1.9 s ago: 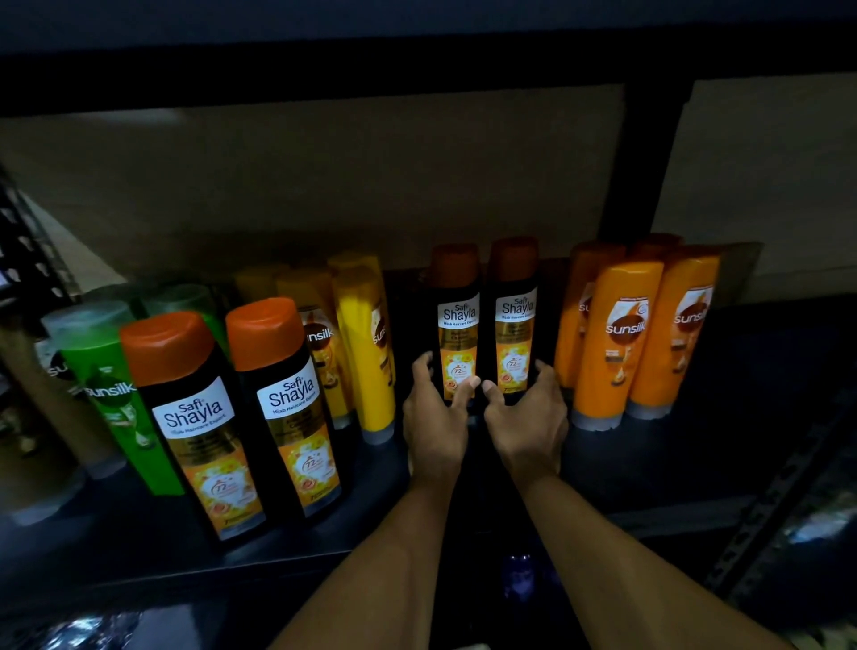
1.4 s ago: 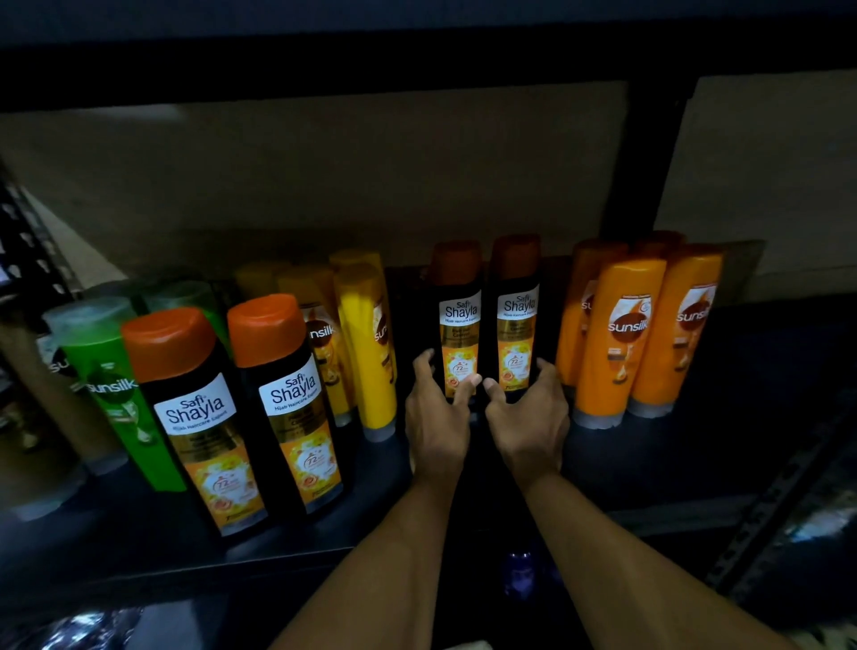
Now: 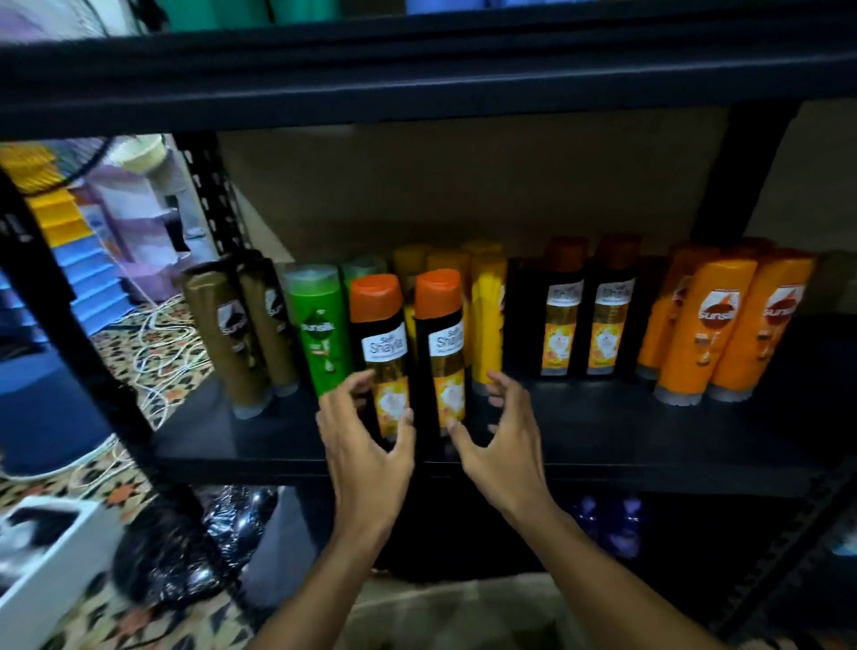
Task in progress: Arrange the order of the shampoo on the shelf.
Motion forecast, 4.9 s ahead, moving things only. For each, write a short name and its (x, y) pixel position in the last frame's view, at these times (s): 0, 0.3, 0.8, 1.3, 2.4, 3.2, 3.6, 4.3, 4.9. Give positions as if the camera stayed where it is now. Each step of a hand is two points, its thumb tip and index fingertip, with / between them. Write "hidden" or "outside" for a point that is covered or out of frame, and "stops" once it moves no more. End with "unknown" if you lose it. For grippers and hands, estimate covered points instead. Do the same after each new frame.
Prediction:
black Safi Shayla bottle with orange cap: (384, 359) (386, 360) (486, 362) (557, 339) (568, 327) stops
black Safi Shayla bottle with orange cap: (443, 354) (448, 351) (600, 342) (624, 327) (628, 325) stops
left hand: (409, 416)/(372, 377) (408, 412)/(368, 377) (501, 418)/(471, 377) (573, 390)/(542, 351) (584, 375)/(551, 350) (584, 389)/(547, 358) (576, 388)/(545, 358) stops
right hand: (449, 420)/(491, 370) (422, 415)/(462, 376) (560, 399)/(611, 370) (589, 378)/(637, 360) (595, 379)/(641, 358) stops

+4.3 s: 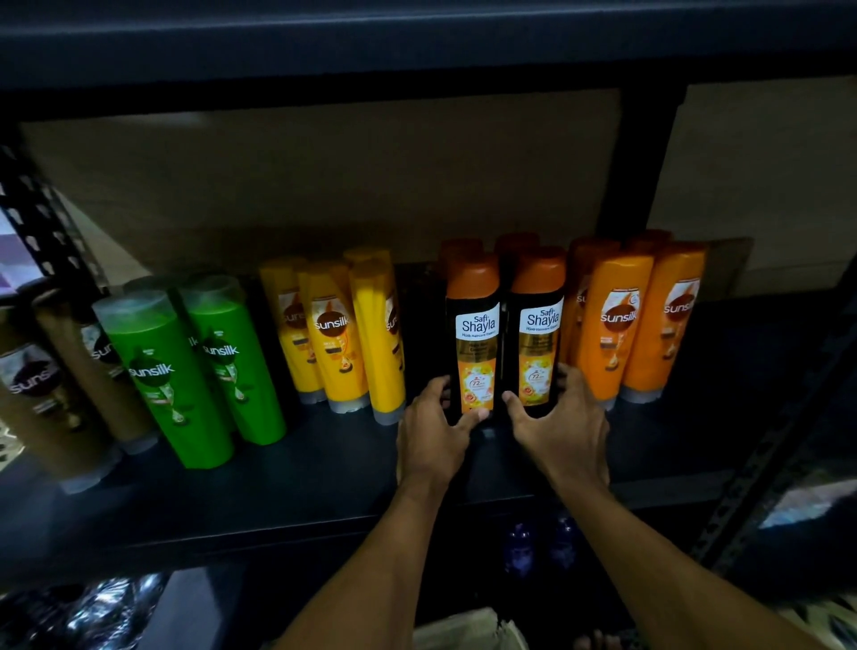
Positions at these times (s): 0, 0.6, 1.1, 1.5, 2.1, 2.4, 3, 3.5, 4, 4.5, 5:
black Safi Shayla bottle with orange cap: (537, 332) (536, 332) (536, 332) (532, 301) stops
yellow Sunsilk bottle: (335, 335) (335, 335) (335, 335) (335, 335) (335, 335) (339, 333) (355, 380) (513, 385) (541, 380) stops
yellow Sunsilk bottle: (380, 340) (380, 340) (380, 340) (380, 340) (380, 340) (381, 339) (421, 384) (622, 380) (636, 375) stops
left hand: (485, 408)/(453, 375) (486, 408)/(453, 376) (488, 410)/(452, 376) (456, 472)/(426, 417) (347, 403)/(316, 362) (357, 386)/(320, 360) (374, 442)/(346, 398) (520, 451)/(492, 401) (546, 448)/(517, 400) (549, 453)/(524, 409) (468, 510)/(439, 439)
right hand: (506, 395)/(553, 366) (507, 394)/(553, 367) (505, 397)/(554, 368) (523, 464)/(566, 415) (361, 428)/(403, 372) (358, 404)/(396, 365) (384, 470)/(438, 419) (560, 456)/(611, 426) (573, 450)/(629, 425) (569, 467)/(645, 420) (527, 525)/(595, 455)

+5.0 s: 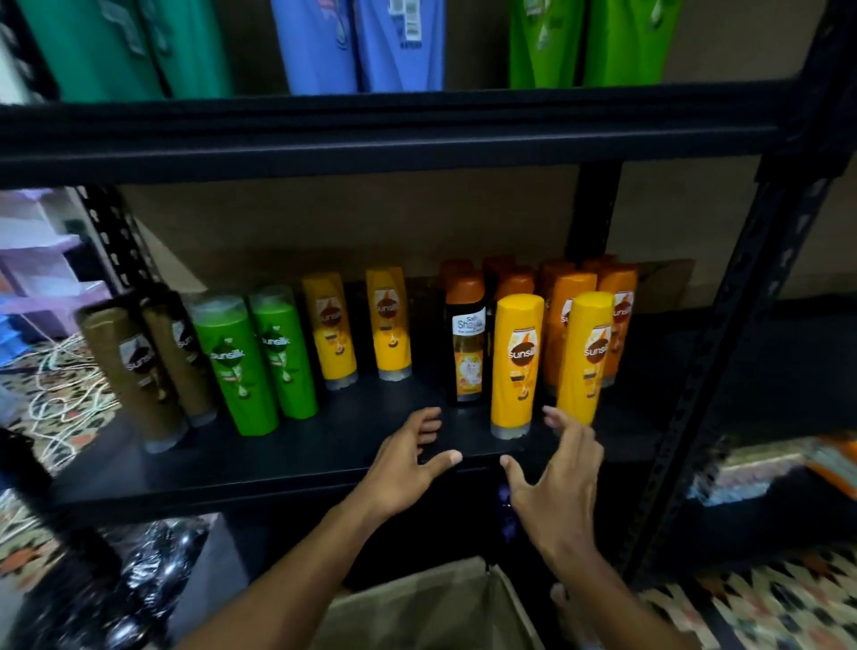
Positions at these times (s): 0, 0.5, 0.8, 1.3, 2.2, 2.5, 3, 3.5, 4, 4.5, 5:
yellow Sunsilk bottle: (331, 330) (331, 330) (328, 320) (349, 339) (357, 340) (356, 337) (358, 335) stops
yellow Sunsilk bottle: (390, 323) (390, 323) (388, 318) (405, 335) (408, 328) stops
left hand: (461, 454)/(439, 407) (370, 382)/(326, 351) (355, 359)/(306, 347) (376, 380)/(346, 369) (385, 382)/(357, 369) (384, 374)/(349, 358) (383, 374)/(349, 353) (380, 371)/(354, 358) stops
right hand: (502, 462)/(548, 410) (380, 405)/(415, 360) (370, 372)/(418, 338) (384, 383)/(417, 369) (387, 373)/(430, 354) stops

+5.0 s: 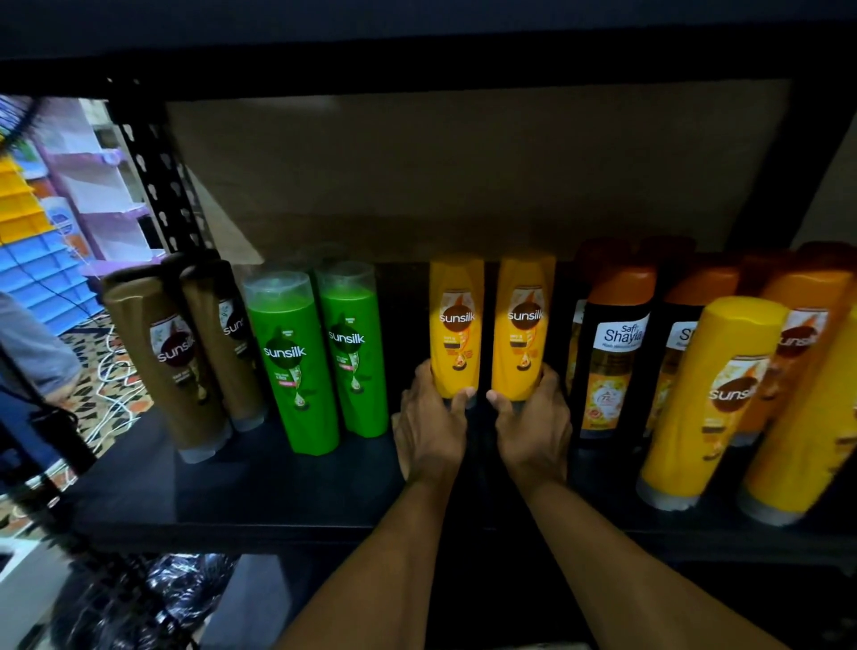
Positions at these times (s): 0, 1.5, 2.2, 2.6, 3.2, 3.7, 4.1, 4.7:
yellow Sunsilk bottle: (711, 402) (711, 402) (707, 397) (580, 409) (448, 375) (442, 371) stops
yellow Sunsilk bottle: (811, 414) (811, 414) (819, 405) (691, 414) (531, 364) (531, 359) stops
yellow Sunsilk bottle: (457, 330) (457, 266) stops
yellow Sunsilk bottle: (522, 328) (524, 264) stops
left hand: (468, 385)/(436, 362) (491, 515)/(480, 465) (733, 481)/(665, 408) (608, 497)/(554, 415) (474, 454)/(446, 397) (470, 449)/(436, 397) (473, 448)/(437, 394) (467, 444)/(435, 401)
right hand: (492, 389)/(540, 365) (577, 531)/(582, 470) (756, 486)/(826, 444) (640, 503)/(696, 449) (487, 438)/(546, 395) (487, 426)/(552, 395) (492, 422)/(563, 384) (499, 420)/(559, 393)

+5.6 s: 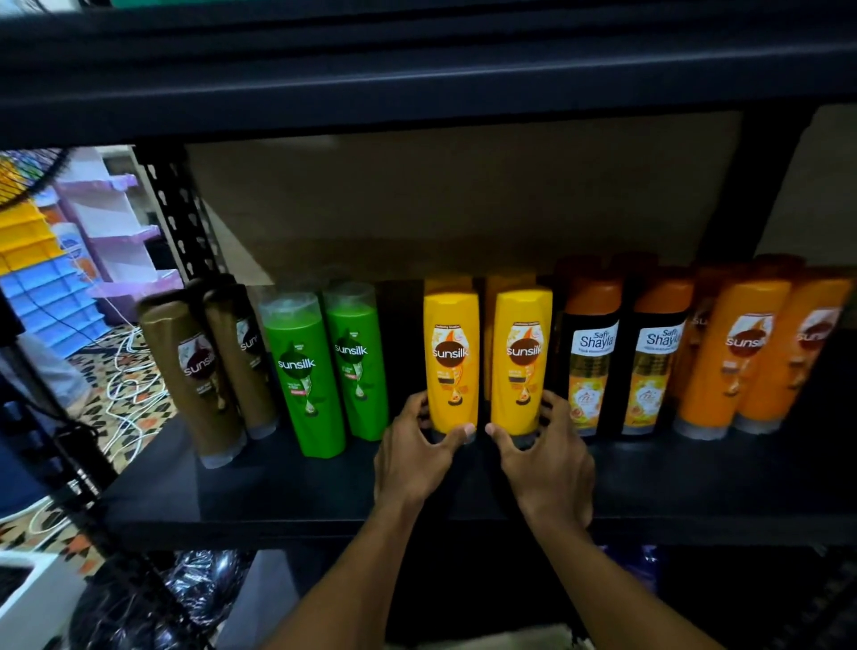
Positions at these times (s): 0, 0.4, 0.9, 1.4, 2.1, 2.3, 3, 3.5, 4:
green Sunsilk bottle: (304, 375) (304, 375) (304, 375) (304, 375) (304, 375) (304, 375) (304, 375) (304, 367) (305, 392)
green Sunsilk bottle: (358, 360) (358, 360) (358, 360) (358, 360) (358, 360) (358, 360) (358, 360) (364, 357) (388, 392)
left hand: (473, 425)/(440, 396) (474, 426)/(439, 399) (472, 428)/(441, 401) (469, 425)/(439, 399) (471, 430)/(438, 400) (461, 454)/(429, 400) (320, 465)/(279, 418) (337, 429)/(305, 409) (341, 465)/(314, 435)
right hand: (489, 424)/(544, 395) (487, 425)/(543, 396) (493, 422)/(543, 394) (491, 423)/(542, 395) (488, 429)/(541, 395) (491, 450)/(552, 407) (370, 487)/(402, 428) (347, 426)/(377, 394) (372, 472)/(400, 427)

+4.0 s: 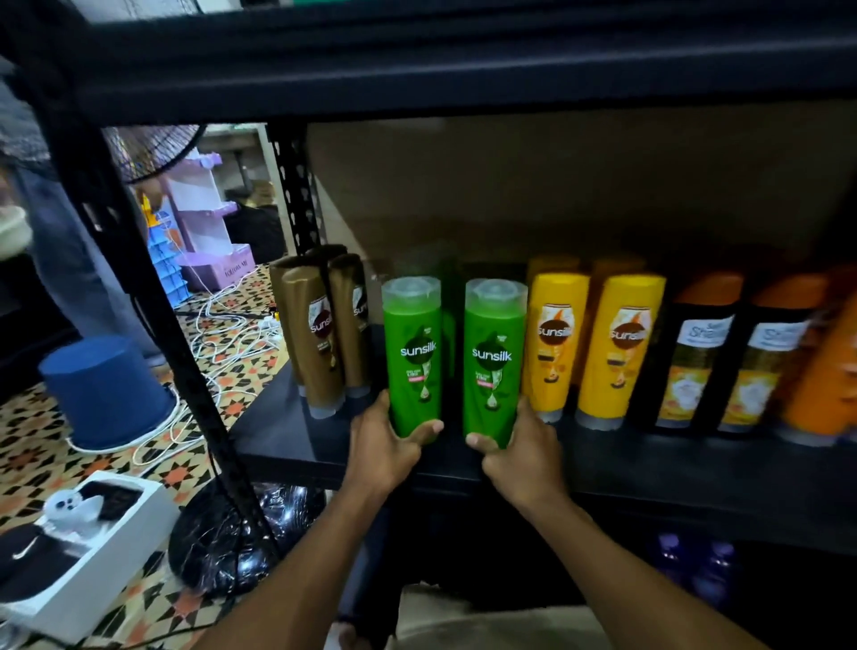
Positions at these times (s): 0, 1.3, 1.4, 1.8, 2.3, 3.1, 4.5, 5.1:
green Sunsilk bottle: (414, 357) (669, 393) (676, 396) stops
green Sunsilk bottle: (493, 363) (767, 402) (738, 464) stops
green Sunsilk bottle: hidden (427, 331) (427, 331) (427, 331) (422, 323) (399, 335) stops
green Sunsilk bottle: hidden (453, 319) (453, 319) (453, 319) (453, 319) (452, 329) (472, 317) (480, 318)
left hand: (441, 426)/(414, 397) (688, 488)/(633, 428) (670, 494)/(618, 432) (493, 440)/(467, 399) (443, 373)/(401, 344) (423, 389)/(393, 371) stops
right hand: (469, 436)/(495, 399) (744, 492)/(856, 448) (744, 511)/(853, 475) (522, 481)/(529, 429) (462, 366)/(480, 338) (428, 388)/(452, 357) (446, 358)/(493, 343) (455, 355)/(504, 342)

